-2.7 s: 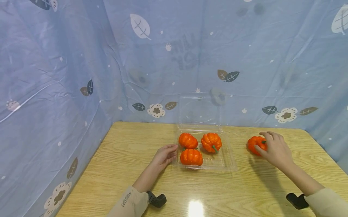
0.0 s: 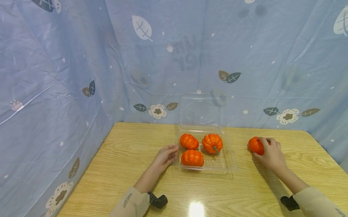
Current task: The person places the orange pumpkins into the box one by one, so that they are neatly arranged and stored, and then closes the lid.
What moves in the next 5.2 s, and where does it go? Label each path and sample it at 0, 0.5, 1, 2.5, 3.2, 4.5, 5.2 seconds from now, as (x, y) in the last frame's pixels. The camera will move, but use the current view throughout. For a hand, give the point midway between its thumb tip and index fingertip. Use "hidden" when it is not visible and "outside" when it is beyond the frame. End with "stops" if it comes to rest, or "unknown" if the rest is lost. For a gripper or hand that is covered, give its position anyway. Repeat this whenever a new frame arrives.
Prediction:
orange toy pumpkin: (258, 146) (258, 144) (256, 145) (232, 147) (217, 155) (216, 160) (220, 160)
right hand: (258, 148) (258, 146) (257, 149) (230, 149) (217, 156) (216, 160) (219, 152)

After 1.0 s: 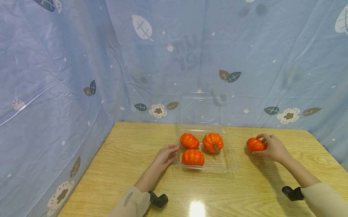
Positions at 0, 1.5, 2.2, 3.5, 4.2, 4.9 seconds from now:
orange toy pumpkin: (257, 145) (232, 146) (217, 154) (216, 159) (221, 160) (221, 160)
left hand: (179, 147) (180, 147) (179, 147) (179, 147) (177, 144) (174, 123)
right hand: (257, 148) (231, 148) (217, 155) (216, 159) (220, 152) (234, 122)

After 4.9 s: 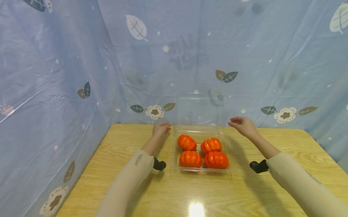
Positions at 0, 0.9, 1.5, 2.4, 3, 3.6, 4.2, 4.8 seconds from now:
clear plastic box with hinged lid: (201, 142) (201, 141) (203, 142) (205, 149) (205, 152) stops
left hand: (171, 124) (175, 112) (176, 115) (173, 145) (175, 162) (177, 169) stops
right hand: (231, 122) (228, 112) (236, 113) (240, 144) (238, 168) (237, 172) stops

